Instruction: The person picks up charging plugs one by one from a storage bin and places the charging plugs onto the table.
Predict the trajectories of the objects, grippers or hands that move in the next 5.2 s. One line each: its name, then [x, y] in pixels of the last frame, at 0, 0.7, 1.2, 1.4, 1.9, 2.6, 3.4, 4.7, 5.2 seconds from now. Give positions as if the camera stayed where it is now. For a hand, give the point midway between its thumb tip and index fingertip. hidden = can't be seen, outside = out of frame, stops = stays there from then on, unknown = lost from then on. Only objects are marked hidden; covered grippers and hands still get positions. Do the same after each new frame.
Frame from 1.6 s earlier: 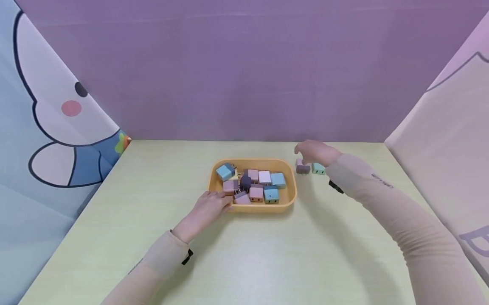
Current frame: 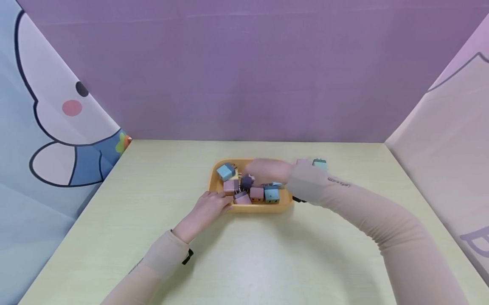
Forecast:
pink and purple charging plug: [242, 198] [242, 198] [243, 198] [243, 198] [242, 199] hidden hidden [263, 178] hidden
right hand: [248, 184] [233, 196] [235, 199] [235, 201] [234, 203] [237, 204] [234, 203] [263, 182] unknown

